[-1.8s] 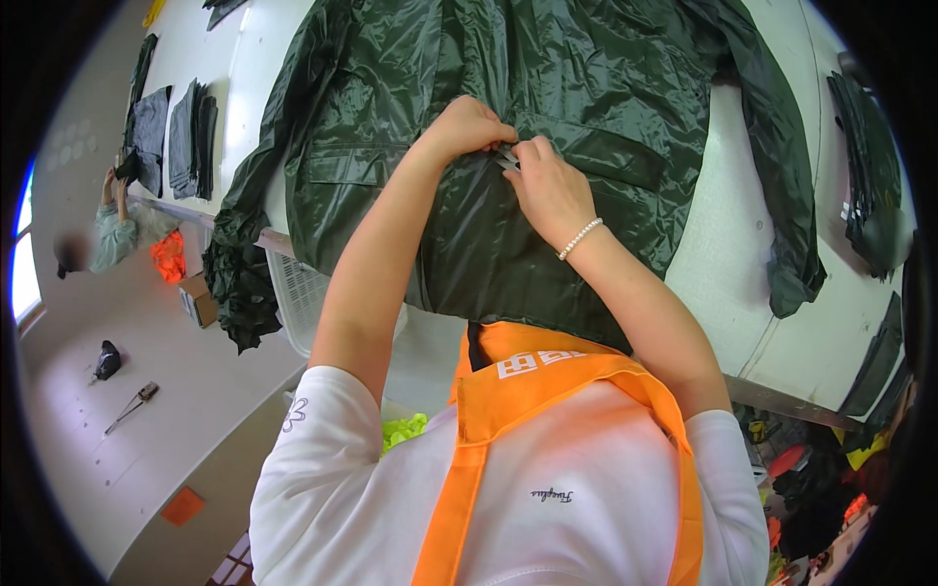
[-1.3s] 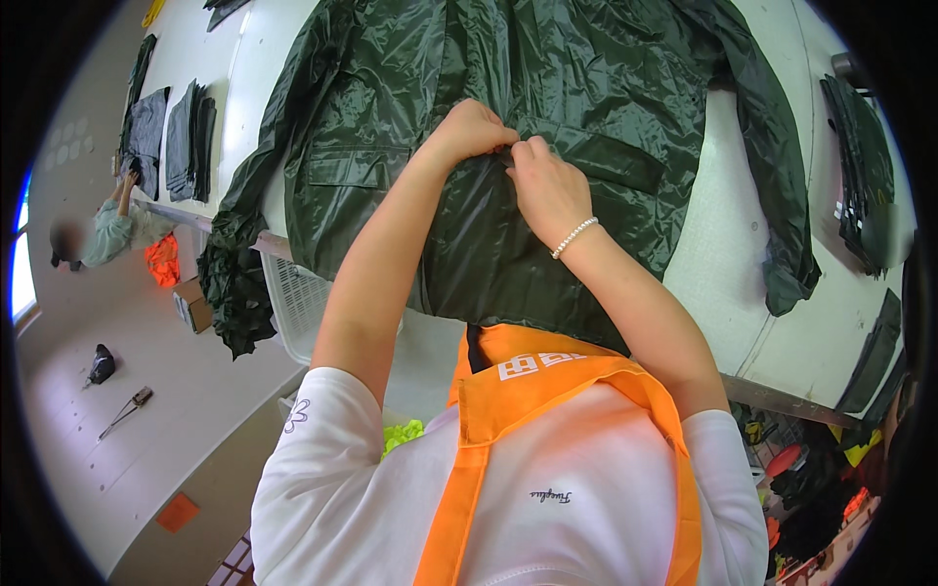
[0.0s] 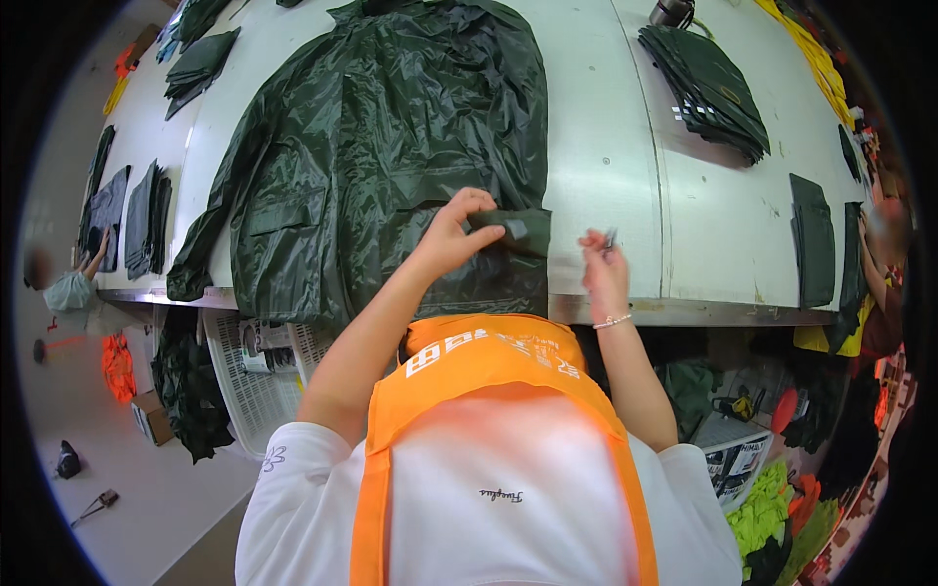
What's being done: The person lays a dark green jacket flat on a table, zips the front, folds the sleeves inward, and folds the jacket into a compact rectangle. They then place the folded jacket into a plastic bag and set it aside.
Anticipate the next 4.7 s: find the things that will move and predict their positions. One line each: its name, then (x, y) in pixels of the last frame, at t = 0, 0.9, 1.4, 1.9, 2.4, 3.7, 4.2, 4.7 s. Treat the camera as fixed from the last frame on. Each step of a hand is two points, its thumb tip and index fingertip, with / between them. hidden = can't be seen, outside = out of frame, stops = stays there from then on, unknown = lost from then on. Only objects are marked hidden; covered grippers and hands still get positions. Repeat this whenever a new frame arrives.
small thread snips: (608, 243) (547, 203) (542, 210) (538, 214) (555, 201) (671, 191) (643, 235) (645, 240)
left hand: (497, 226)/(496, 216) (506, 217)/(496, 210) (511, 217)/(504, 207) (514, 225)/(506, 215) (511, 222)/(504, 212) (554, 281)/(560, 250) (507, 231)/(508, 218) (511, 207)/(505, 178)
right hand: (576, 242)/(573, 238) (528, 202)/(531, 192) (535, 221)/(536, 207) (534, 225)/(535, 213) (541, 215)/(540, 191) (638, 190)/(640, 199) (605, 230)/(617, 215) (618, 216)/(633, 212)

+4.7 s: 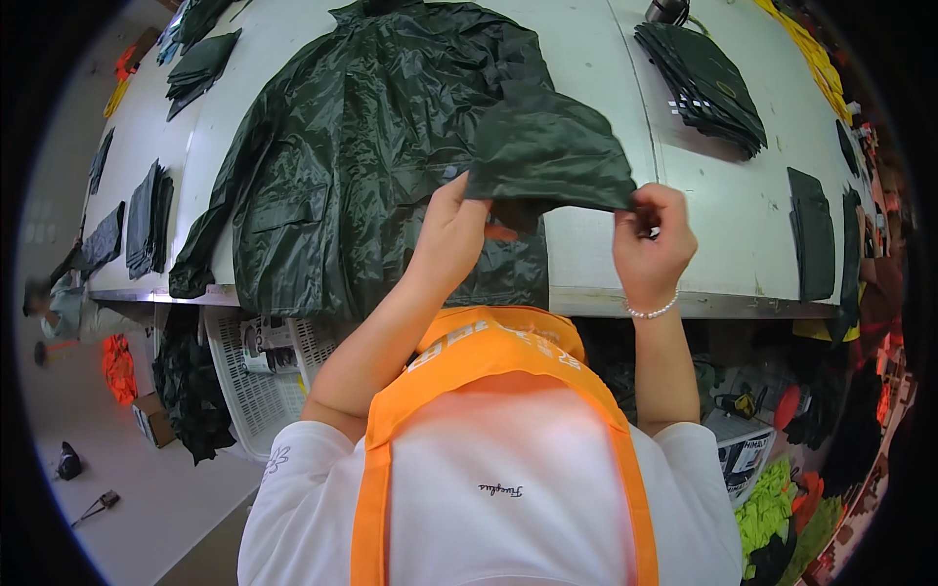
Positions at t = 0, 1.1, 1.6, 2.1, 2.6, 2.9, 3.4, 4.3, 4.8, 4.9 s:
dark green rain jacket: (388, 183) (387, 186) (386, 190) (374, 190) (395, 183) (397, 155) (403, 178) (389, 144) (382, 139) (381, 140)
small thread snips: (645, 223) (586, 230) (564, 221) (559, 244) (503, 241) (496, 107) (473, 185) (463, 276) (434, 253) (427, 252)
left hand: (511, 191)/(506, 164) (508, 206)/(508, 198) (519, 220)/(518, 218) (492, 294)/(497, 256) (350, 239)/(326, 200) (353, 115)/(331, 93) (381, 185)/(369, 148) (424, 243)/(427, 239) (415, 246)/(424, 240) (413, 245)/(422, 241)
right hand: (617, 199)/(632, 195) (569, 236)/(582, 210) (557, 234)/(565, 218) (535, 240)/(528, 218) (515, 240)/(509, 199) (500, 111)/(497, 87) (474, 183)/(471, 167) (440, 276)/(467, 265) (433, 261)/(440, 249) (430, 259)/(435, 249)

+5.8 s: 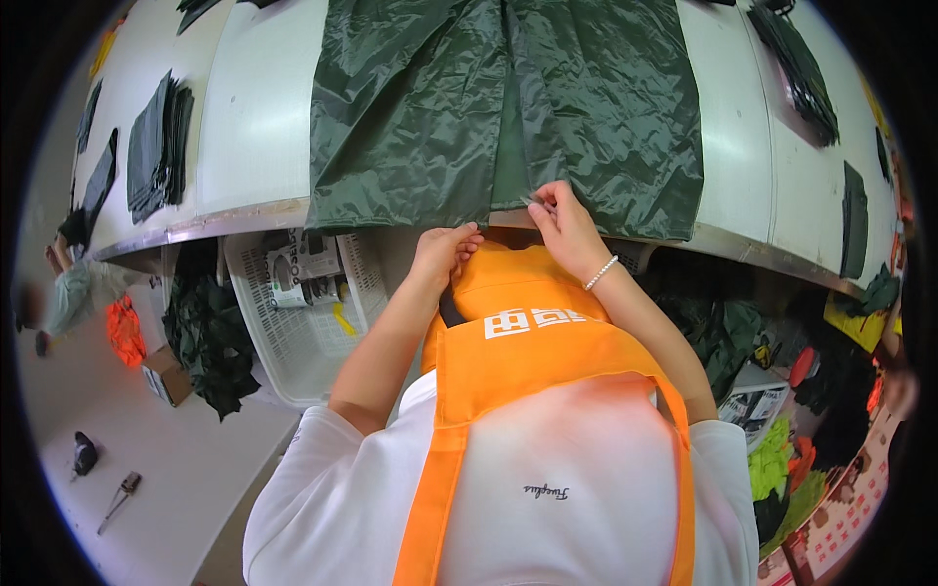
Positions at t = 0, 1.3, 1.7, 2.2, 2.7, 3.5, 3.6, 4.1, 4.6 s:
dark green rain jacket: (506, 59) (509, 45) (510, 42) (520, 47) (536, 55) (530, 42) (500, 69) (521, 317) (669, 531)
small thread snips: (539, 205) (571, 117) (552, 142) (564, 141) (782, 193) (806, 159) stops
left hand: (472, 225)/(476, 237) (492, 150)/(490, 141) (516, 139)/(511, 131) (508, 142)/(507, 133) (468, 266)/(468, 269) (590, 117)/(573, 109) (624, 55)/(581, 26) unknown
right hand: (531, 210)/(542, 196) (534, 134)/(539, 122) (537, 148)/(551, 133) (553, 153)/(566, 142) (776, 197)/(780, 195) (684, 60)/(673, 42) (644, 100)/(632, 61) (590, 164)/(571, 151) (832, 407)/(840, 388)

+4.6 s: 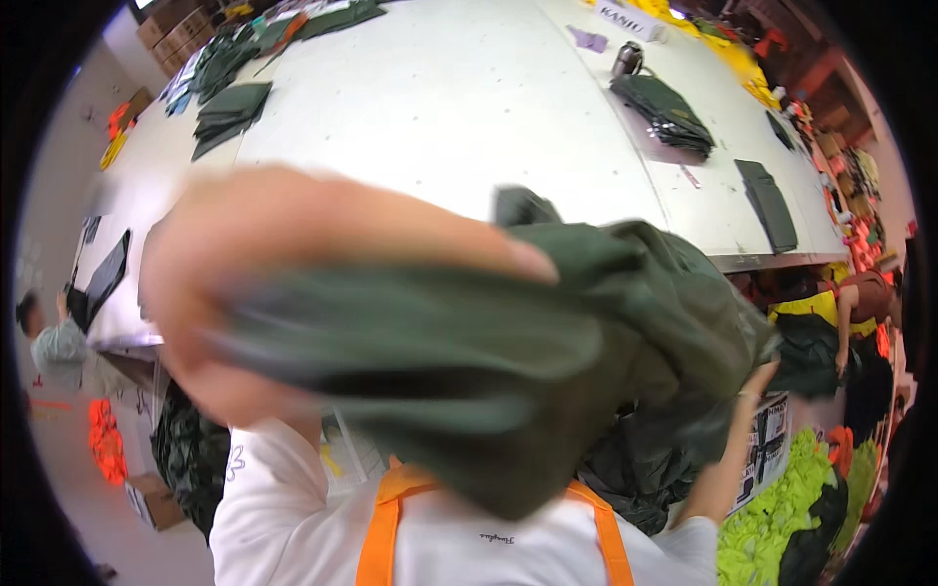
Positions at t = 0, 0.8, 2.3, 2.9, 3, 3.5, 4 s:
dark green rain jacket: (586, 344) (378, 163) (349, 197) (332, 218) (329, 220) (375, 239) (362, 217)
left hand: (534, 303)/(562, 266) (277, 379)/(277, 373) (242, 217)/(222, 204) (215, 335)/(216, 338) (215, 340)/(212, 349) (238, 374)/(248, 382) (239, 245)/(223, 236)
right hand: (776, 298)/(773, 282) (252, 81)/(246, 75) (490, 131)/(495, 113) (382, 197)/(375, 175) (382, 197)/(375, 176) unknown

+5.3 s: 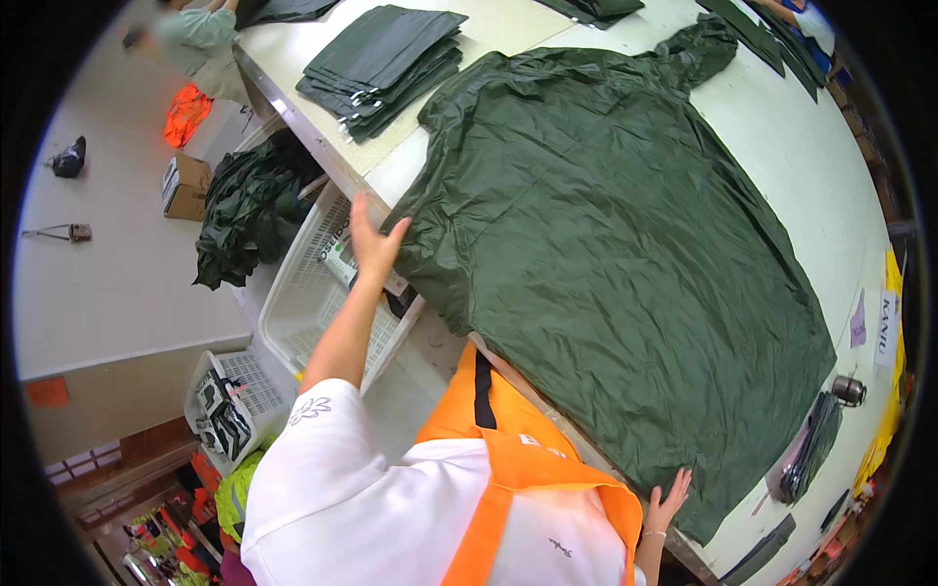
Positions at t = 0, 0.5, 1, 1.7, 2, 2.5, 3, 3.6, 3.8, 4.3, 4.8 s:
dark green rain jacket: (623, 264) (633, 313) (664, 318) (662, 251) (658, 240) (635, 235) (626, 227) (698, 276) (704, 277) (665, 251) (649, 276)
left hand: (403, 220)/(363, 195) (334, 226)/(336, 242) (324, 158)/(342, 171) (432, 135)/(420, 122) (457, 143)/(430, 135) (426, 142)/(436, 137) (448, 145)/(440, 136) (617, 214)/(639, 184) (619, 206)/(641, 174) (534, 206)/(555, 164) (597, 96)/(575, 58)
right hand: (657, 486)/(684, 470) (647, 538)/(652, 534) (700, 525)/(701, 518) (696, 384)/(719, 366) (700, 384)/(721, 370) (393, 278)/(390, 297) (693, 347)/(700, 371) (744, 382)/(737, 391) (747, 380)/(766, 381) (699, 351)/(719, 331) (779, 304)/(776, 273)

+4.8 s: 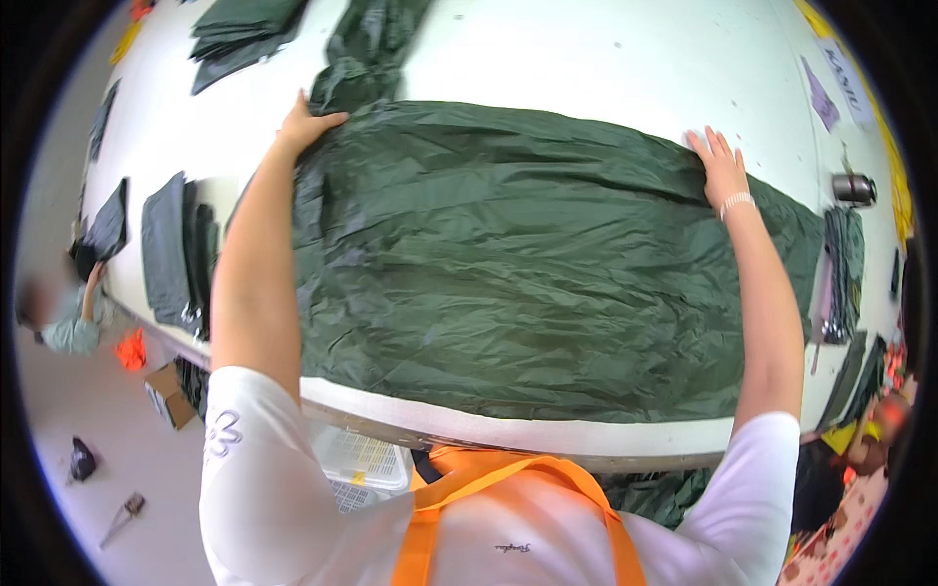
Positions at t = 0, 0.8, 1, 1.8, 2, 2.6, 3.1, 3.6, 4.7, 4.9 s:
dark green rain jacket: (528, 264) (571, 336) (591, 345) (469, 337) (398, 354) (309, 353) (319, 426) (483, 348) (477, 342) (478, 343)
left hand: (343, 114)/(301, 93) (293, 342)/(285, 324) (298, 350)/(289, 331) (338, 377)/(315, 357) (347, 382)/(325, 361) (282, 361)/(254, 342) (234, 263)/(244, 252) (350, 292)/(303, 264) (310, 231)/(259, 222) (346, 267)/(296, 253)
right hand: (719, 169)/(694, 132) (680, 414)/(689, 383) (673, 410)/(684, 389) (543, 252)/(530, 234) (269, 171)/(260, 150) unknown

